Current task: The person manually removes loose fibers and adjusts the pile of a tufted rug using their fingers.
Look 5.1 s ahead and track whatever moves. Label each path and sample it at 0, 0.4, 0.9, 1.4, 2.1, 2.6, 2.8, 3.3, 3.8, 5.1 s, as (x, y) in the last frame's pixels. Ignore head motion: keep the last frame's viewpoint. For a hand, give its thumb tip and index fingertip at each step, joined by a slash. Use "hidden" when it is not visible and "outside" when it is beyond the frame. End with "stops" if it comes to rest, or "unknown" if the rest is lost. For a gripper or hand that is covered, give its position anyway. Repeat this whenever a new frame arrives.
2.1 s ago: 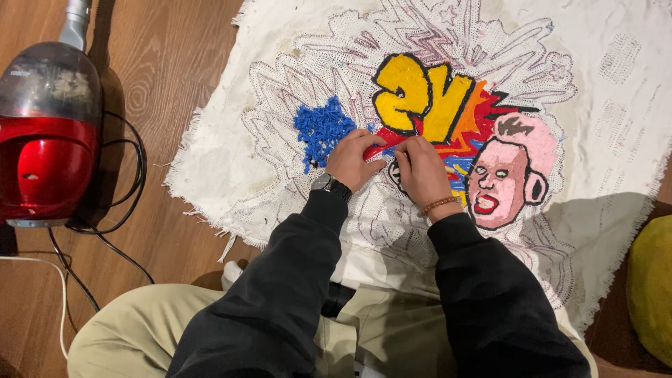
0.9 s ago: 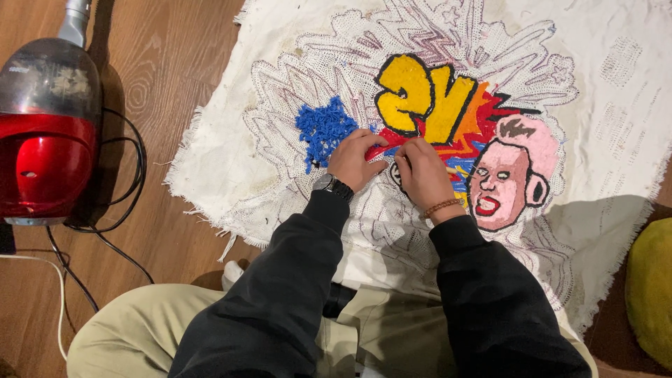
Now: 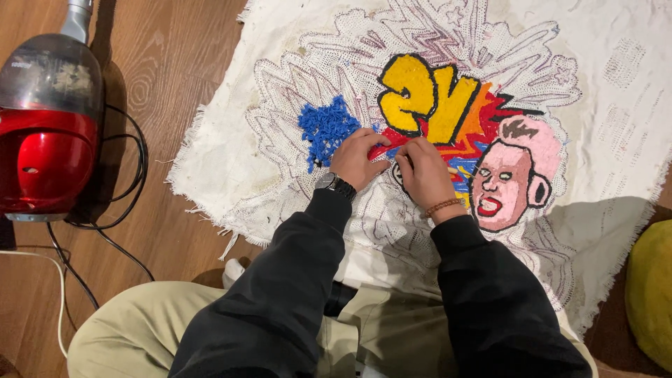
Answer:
left hand: (386, 165)/(388, 146) (385, 167)/(387, 146) (386, 163)/(387, 149) (388, 151)/(384, 151) (384, 158)/(385, 154) (369, 146)/(367, 146) (364, 138)/(369, 118) (366, 130)/(367, 125) (384, 146)/(383, 142) (382, 146)/(384, 141)
right hand: (398, 156)/(400, 159) (399, 159)/(402, 160) (415, 149)/(417, 149) (419, 148)/(420, 148) (418, 147)/(420, 148) (419, 147)/(419, 148) (408, 153)/(409, 151) (398, 157)/(398, 158) stops

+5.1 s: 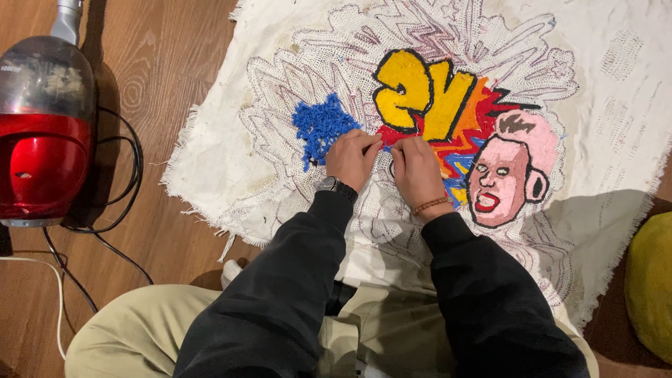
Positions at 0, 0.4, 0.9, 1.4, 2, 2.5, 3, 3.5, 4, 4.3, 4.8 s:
left hand: (378, 143)/(380, 139) (381, 145)/(381, 140) (379, 146)/(381, 140) (381, 152)/(383, 138) (373, 141)/(370, 128) (380, 150)/(379, 133) (379, 148)/(381, 139) (381, 154)/(380, 140) (379, 155)/(380, 140) (382, 156)/(384, 140) (383, 146)/(383, 145)

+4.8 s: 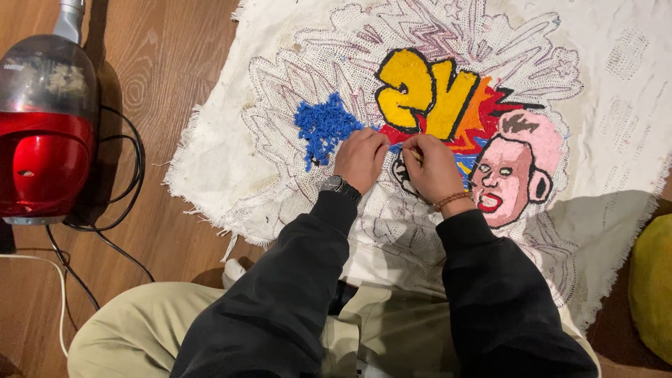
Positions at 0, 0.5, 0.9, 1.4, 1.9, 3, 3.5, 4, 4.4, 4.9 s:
small tuft of blue yarn: hidden hidden hidden hidden hidden hidden hidden (388, 149) (385, 147) (370, 126)
left hand: (387, 147)/(386, 145) (372, 141)/(362, 142) (383, 149)/(383, 145) (388, 160)/(389, 149) (378, 140)/(377, 144) (380, 154)/(381, 146) (380, 156)/(382, 146) (382, 156)/(384, 146) (383, 153)/(384, 152) (381, 145)/(371, 130)

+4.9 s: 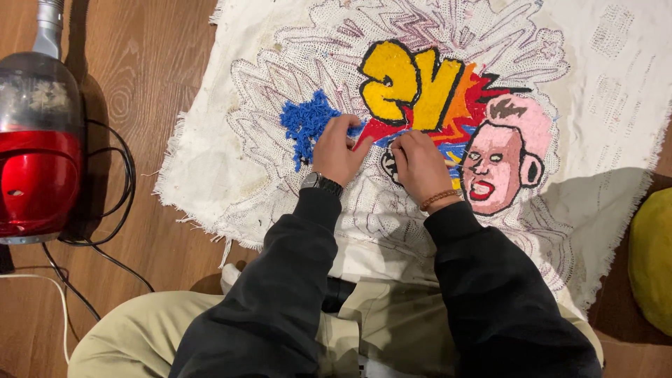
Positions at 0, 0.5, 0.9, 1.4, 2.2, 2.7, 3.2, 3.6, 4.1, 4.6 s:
small tuft of blue yarn: (356, 123) (364, 129) (366, 127) (360, 123) (364, 122) (364, 122) (364, 122) (364, 122) (354, 116) (349, 109)
left hand: (369, 141)/(357, 126) (376, 155)/(374, 144) (372, 150)/(373, 147) (371, 140)/(370, 137) (370, 139)/(372, 134) (376, 145)/(373, 137) (384, 154)/(381, 138) (387, 154)/(387, 141) (364, 126)/(363, 125) (384, 155)/(380, 135)

